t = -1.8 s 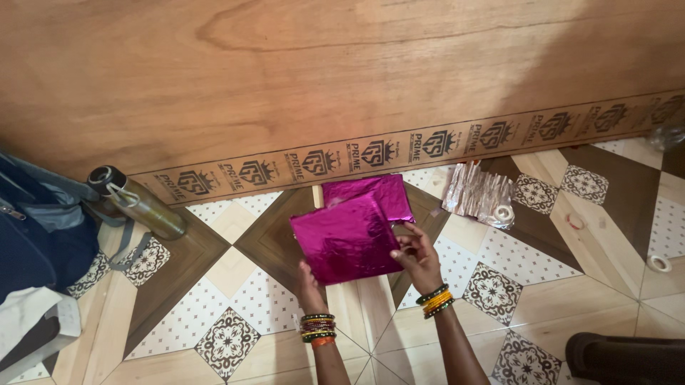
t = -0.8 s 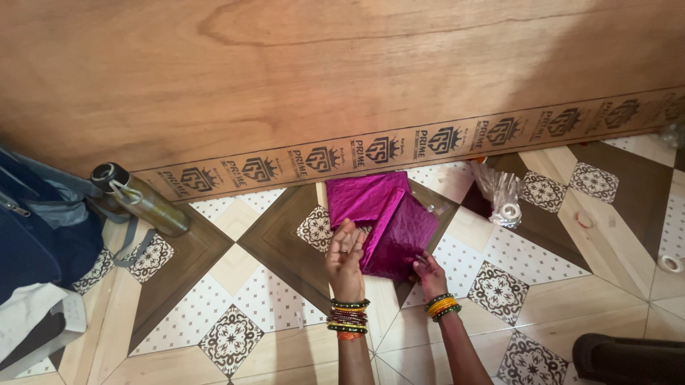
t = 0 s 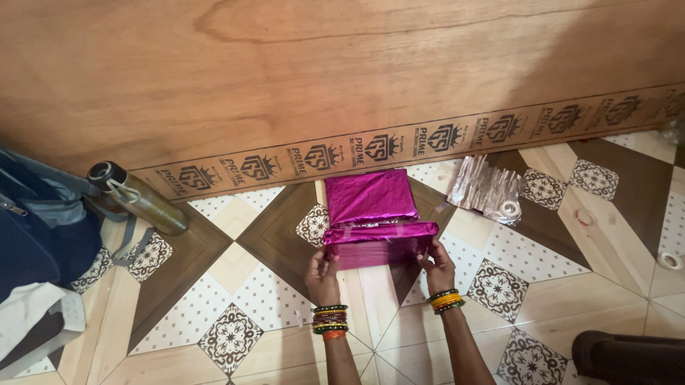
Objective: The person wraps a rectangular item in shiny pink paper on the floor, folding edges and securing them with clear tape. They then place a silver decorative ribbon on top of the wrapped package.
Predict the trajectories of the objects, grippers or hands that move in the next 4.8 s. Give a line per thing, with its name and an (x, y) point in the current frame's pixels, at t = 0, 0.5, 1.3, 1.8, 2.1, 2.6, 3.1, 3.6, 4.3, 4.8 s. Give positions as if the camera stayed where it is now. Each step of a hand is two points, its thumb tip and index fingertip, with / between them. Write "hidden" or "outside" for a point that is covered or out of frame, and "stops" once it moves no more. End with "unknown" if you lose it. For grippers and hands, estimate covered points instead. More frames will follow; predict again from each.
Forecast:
pink foil-wrapped package: (380, 244) (371, 254) (379, 260) stops
crinkled silver foil sheet: (485, 189) (485, 189) (485, 189) (485, 189) (485, 189) (481, 153) (464, 216) (450, 282) (433, 300) (390, 273)
clear tape roll: (510, 209) (510, 209) (510, 209) (510, 209) (510, 209) (501, 208) (460, 256) (455, 258) (448, 261) (448, 261)
left hand: (338, 259)/(329, 249) (331, 259)/(325, 255) (352, 267)/(335, 257) (346, 257)/(332, 247) (343, 243)/(331, 236) (347, 249)/(340, 242) (404, 260)/(403, 266) (414, 273)/(407, 283) (395, 274)/(397, 282) (362, 265)/(367, 272)
right hand: (419, 259)/(427, 237) (419, 260)/(422, 246) (425, 268)/(427, 263) (437, 254)/(440, 247) (463, 225)/(477, 214) (452, 229)/(476, 210) (447, 270)/(445, 261) (438, 290)/(437, 286) (415, 287)/(421, 272) (433, 269)/(435, 269)

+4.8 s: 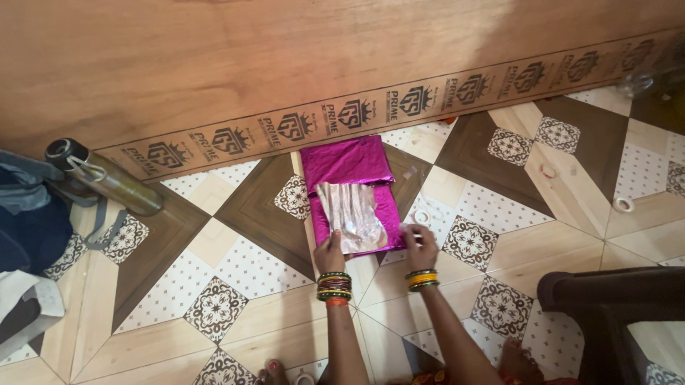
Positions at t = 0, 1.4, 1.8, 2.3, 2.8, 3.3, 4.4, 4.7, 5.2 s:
crinkled silver foil sheet: (351, 217) (352, 220) (353, 225) (354, 260) (364, 282) (370, 286) (365, 275) (379, 264) (415, 261)
small pink-and-silver foil strip: hidden hidden hidden hidden hidden hidden hidden (341, 266) (331, 254)
left hand: (338, 231)/(343, 238) (338, 243)/(329, 227) (319, 236)/(310, 230) (327, 231)/(315, 217) (361, 247)/(360, 245) (362, 248)/(360, 247) (347, 237)/(347, 234) (333, 237)/(327, 225) (290, 246)/(290, 244)
right hand: (406, 230)/(408, 229) (409, 221)/(403, 215) (381, 233)/(382, 232) (391, 241)/(389, 241) (371, 247)/(366, 232) (367, 242)/(368, 242) (374, 231)/(368, 225) (393, 231)/(390, 217) (440, 234)/(440, 227)

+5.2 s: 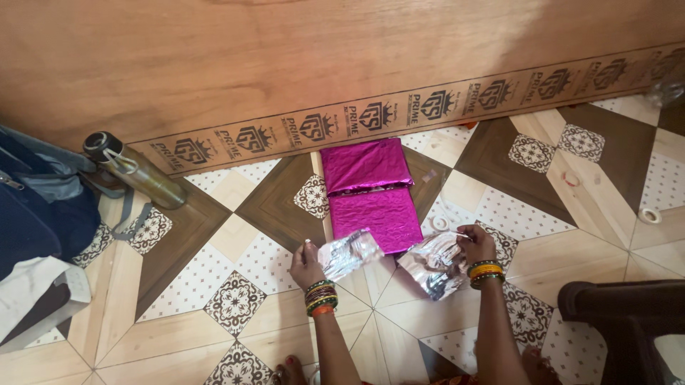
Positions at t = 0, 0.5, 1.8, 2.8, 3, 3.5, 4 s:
crinkled silver foil sheet: (435, 264) (426, 290) (497, 322) stops
small pink-and-silver foil strip: (349, 253) (359, 244) (368, 242) (366, 243) (368, 239) (370, 239) (366, 233)
left hand: (309, 245)/(309, 242) (324, 238)/(323, 234) (340, 228)/(332, 213) (365, 227)/(364, 222) (368, 231)/(366, 228) (369, 229)/(371, 224) (334, 221)/(338, 216)
right hand: (458, 238)/(459, 231) (452, 274)/(446, 270) (372, 237)/(372, 234) (374, 225)/(371, 224) (377, 226)/(375, 229) (380, 223)/(376, 224) (393, 235)/(392, 230)

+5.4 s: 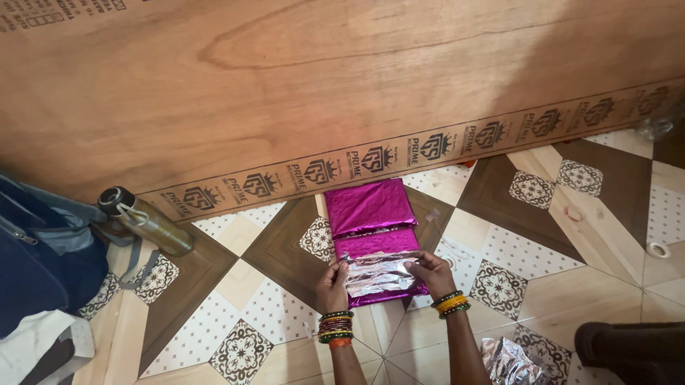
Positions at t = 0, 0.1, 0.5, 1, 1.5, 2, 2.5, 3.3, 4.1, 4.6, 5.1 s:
left hand: (344, 267)/(346, 266) (344, 266)/(346, 263) (345, 274)/(349, 269) (340, 278)/(347, 276) (348, 275)/(344, 273) (341, 275)/(348, 271) (353, 279)/(351, 264) (349, 273)/(349, 266) (349, 270)/(350, 268) (345, 274)/(349, 271) (351, 279)/(346, 266)

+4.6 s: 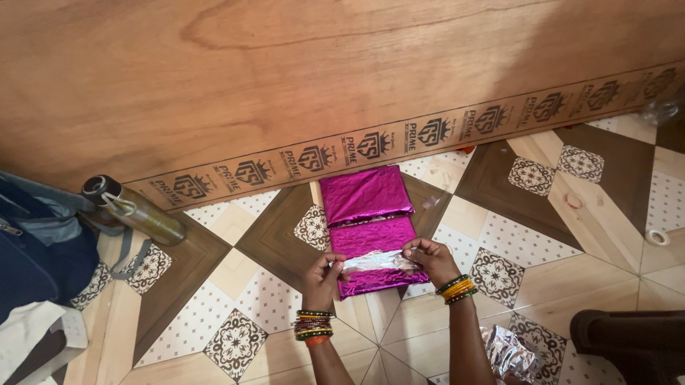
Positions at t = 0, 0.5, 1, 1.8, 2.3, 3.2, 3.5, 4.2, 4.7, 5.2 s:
small pink-and-silver foil strip: (377, 261) (372, 261) (373, 261) (372, 261) (370, 258) (371, 259) (371, 259) (365, 259) (354, 249) (347, 241)
left hand: (340, 262)/(345, 259) (346, 267)/(342, 255) (346, 274)/(343, 256) (338, 268)/(340, 262) (336, 263)/(339, 258) (334, 263)/(339, 258) (335, 267)/(336, 258) (335, 265)/(333, 259) (331, 263)/(312, 243) (353, 247)/(348, 241)
right hand: (408, 251)/(403, 249) (407, 257)/(402, 248) (406, 258)/(403, 249) (408, 256)/(403, 249) (406, 251)/(401, 247) (407, 253)/(402, 250) (408, 256)/(404, 252) (395, 256)/(389, 240) (387, 254)/(384, 252) (379, 253)/(376, 249)

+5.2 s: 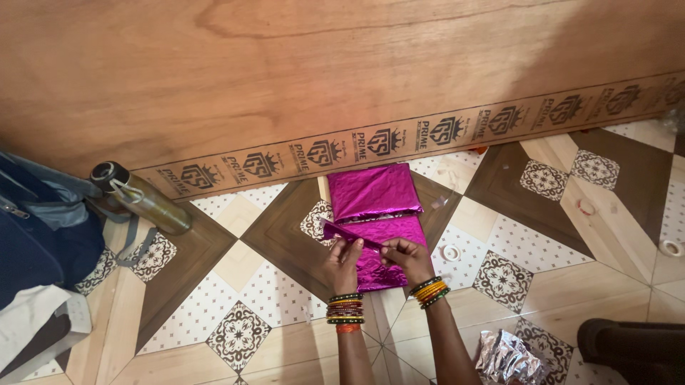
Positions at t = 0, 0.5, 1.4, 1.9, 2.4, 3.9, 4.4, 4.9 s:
small pink-and-silver foil strip: (354, 237) (345, 247) (354, 256) (359, 261) (354, 250) (348, 236) (344, 235) (351, 235)
left hand: (360, 244)/(355, 238) (352, 252)/(346, 240) (349, 249)/(344, 249) (360, 258)/(361, 257) (360, 254)/(362, 255) (354, 255)/(359, 252) (351, 252)/(352, 248) (351, 255)/(350, 252)
right hand: (386, 250)/(383, 247) (378, 252)/(376, 245) (381, 253)/(377, 241) (381, 273)/(369, 262) (378, 261)/(372, 254) (364, 254)/(372, 239) (361, 257)/(365, 251) (365, 255)/(367, 255)

